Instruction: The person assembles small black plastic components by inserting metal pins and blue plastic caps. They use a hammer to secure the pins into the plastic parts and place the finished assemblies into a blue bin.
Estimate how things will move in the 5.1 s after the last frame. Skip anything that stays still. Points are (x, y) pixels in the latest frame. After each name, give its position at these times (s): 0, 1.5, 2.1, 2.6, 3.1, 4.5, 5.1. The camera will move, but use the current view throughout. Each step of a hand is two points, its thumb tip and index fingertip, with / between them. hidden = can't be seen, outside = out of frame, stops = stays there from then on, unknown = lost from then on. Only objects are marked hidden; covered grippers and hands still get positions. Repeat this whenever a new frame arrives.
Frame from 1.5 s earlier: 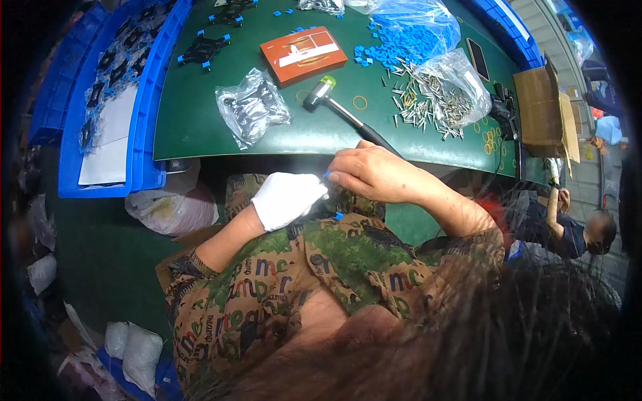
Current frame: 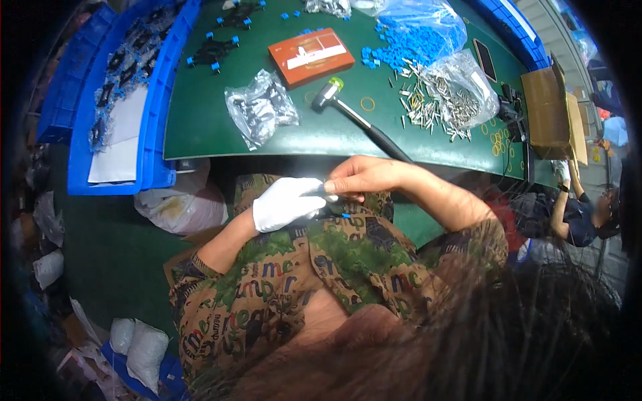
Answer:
hammer with yellow-green tip: (361, 121) (383, 47) (402, 66) (396, 72) (394, 34) (371, 122) (377, 130)
black X-shaped plastic bracket: (329, 205) (326, 38) (296, 48) (319, 27) (327, 31) (207, 72) (203, 69)
left hand: (319, 202)/(328, 199) (319, 43)/(314, 34) (294, 50)/(285, 39) (314, 32)/(299, 27) (322, 40)/(308, 36) (209, 63)/(204, 59) (207, 91)/(195, 72)
right hand: (327, 190)/(347, 202) (387, 68)/(388, 46) (399, 83)/(404, 61) (392, 89)/(397, 67) (392, 54)/(397, 33) (373, 131)/(375, 118) (389, 74)/(390, 65)

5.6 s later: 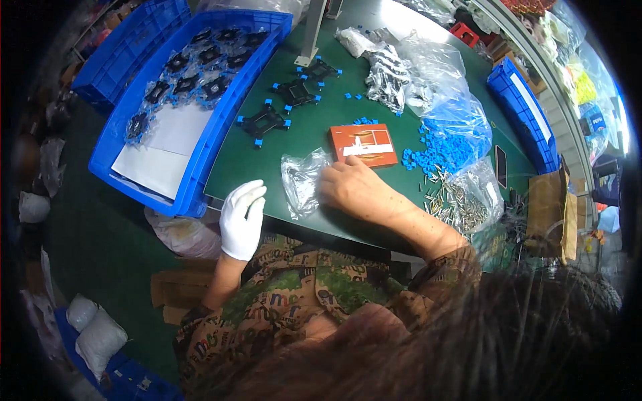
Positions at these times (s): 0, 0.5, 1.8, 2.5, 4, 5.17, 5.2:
black X-shaped plastic bracket: (305, 181) (305, 181) (284, 212) (278, 270) (372, 225) (353, 246) (353, 247)
small clear plastic bag: (305, 181) (310, 181) (304, 221) (442, 124) hidden hidden hidden
left hand: (261, 201)/(261, 191) (273, 207)/(274, 199) (276, 205)/(279, 202) (271, 257)/(284, 231) (374, 226)/(383, 212) (364, 247)/(371, 241) (364, 248)/(371, 241)
right hand: (328, 201)/(327, 191) (333, 194)/(349, 191) (333, 238)/(340, 231) (452, 123)/(452, 119) (436, 219)/(437, 210) (432, 217)/(429, 206) (432, 218)/(429, 206)

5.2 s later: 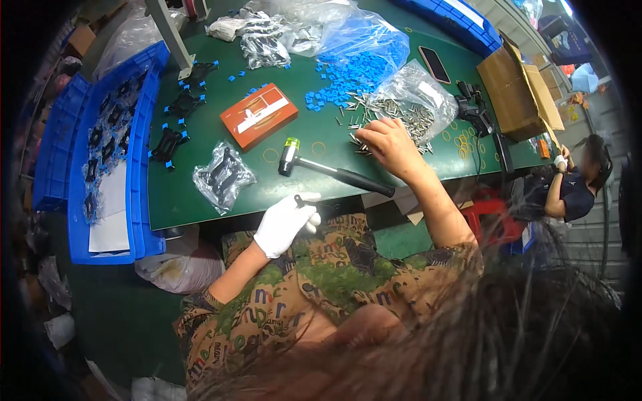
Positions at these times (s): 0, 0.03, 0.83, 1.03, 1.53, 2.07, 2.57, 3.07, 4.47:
black X-shaped plastic bracket: (304, 213) (304, 213) (304, 214) (304, 215) (304, 214) (305, 215) (308, 215) (309, 220) (306, 242)
small metal pin: hidden hidden hidden hidden hidden hidden (322, 204) hidden (297, 226)
right hand: (368, 146)/(358, 136) (369, 146)/(358, 136) (372, 146)/(366, 138) (372, 164)/(360, 155) (366, 160)/(355, 151) (363, 168)/(352, 162) (331, 201)/(328, 198) (311, 212)/(305, 208) (306, 224)/(293, 215)

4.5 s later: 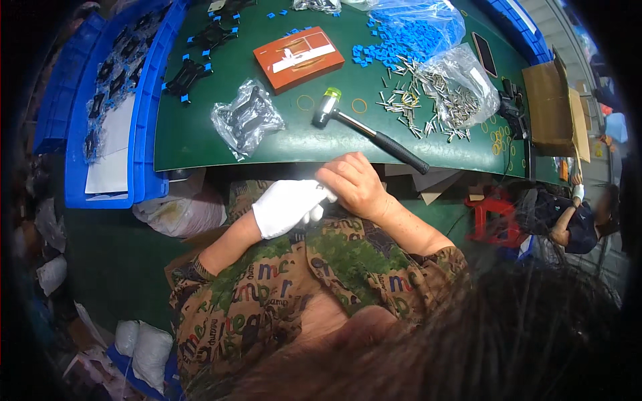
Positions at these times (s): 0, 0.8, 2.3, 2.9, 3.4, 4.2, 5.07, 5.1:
black X-shaped plastic bracket: (326, 204) (313, 196) (323, 204) (330, 209) (332, 216) (307, 188) (323, 181) (322, 180)
left hand: (320, 194)/(328, 201) (313, 185)/(324, 194) (323, 197)/(328, 202) (328, 204)/(324, 207) (331, 213)/(329, 219) (309, 200)/(325, 170) (321, 176)/(321, 164) (321, 176)/(321, 164)
right hand: (331, 184)/(320, 172) (361, 66)/(355, 62) (355, 98)/(367, 97) (337, 194)/(340, 187) (335, 205)/(346, 200) (389, 111)/(389, 100) (336, 178)/(339, 168) (335, 178)/(338, 168)

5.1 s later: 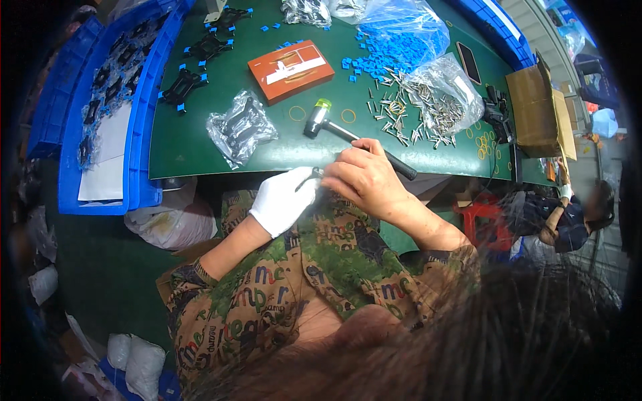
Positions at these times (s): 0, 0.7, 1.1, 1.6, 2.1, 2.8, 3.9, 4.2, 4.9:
black X-shaped plastic bracket: (314, 188) (313, 190) (317, 205) (316, 208) (315, 209) (301, 215) (304, 212) stops
small metal pin: (320, 172) (312, 173) (314, 186) (314, 189) (312, 188) stops
left hand: (313, 184)/(312, 173) (313, 186)/(312, 178) (310, 200)/(322, 195) (311, 201)/(316, 204) (310, 200)/(319, 202) (303, 203)/(306, 209) stops
right hand: (327, 185)/(330, 175) (320, 177)/(320, 168) (323, 183)/(311, 176) (323, 186)/(315, 179) (323, 187)/(310, 179) (342, 140)/(333, 130) (346, 87)/(364, 91) (350, 98)/(366, 99) (351, 93)/(370, 96)

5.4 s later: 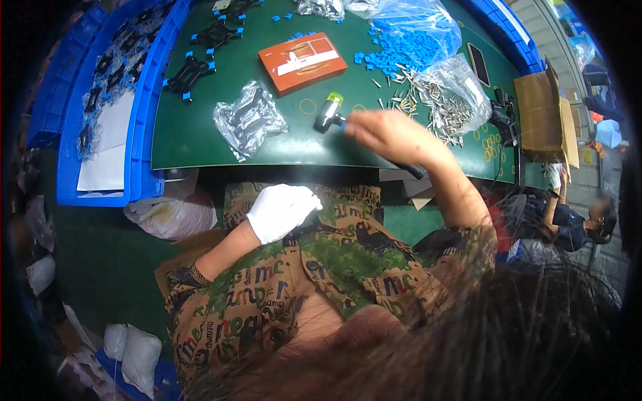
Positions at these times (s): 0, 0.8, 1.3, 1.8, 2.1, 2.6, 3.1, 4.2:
black X-shaped plastic bracket: (310, 218) (315, 223) (315, 224) (318, 226) (318, 223) (283, 204) (309, 187) (328, 203)
small blue plastic cap: hidden hidden hidden hidden hidden (295, 213) (326, 209) (325, 236)
small blue plastic cap: (343, 126) (323, 200) (324, 198) hidden hidden hidden hidden hidden
left hand: (315, 204)/(316, 208) (319, 209)/(313, 214) (320, 211)/(311, 215) (322, 214)/(316, 218) (321, 214)/(318, 219) (283, 194)/(297, 183) (305, 177)/(316, 163) (330, 178)/(336, 186)
right hand: (351, 130)/(356, 128) (331, 201)/(332, 198) (331, 199)/(340, 196) (331, 207)/(332, 205) (324, 209)/(334, 210) (368, 132)/(367, 123) (382, 102)/(380, 97) (332, 163)/(325, 152)

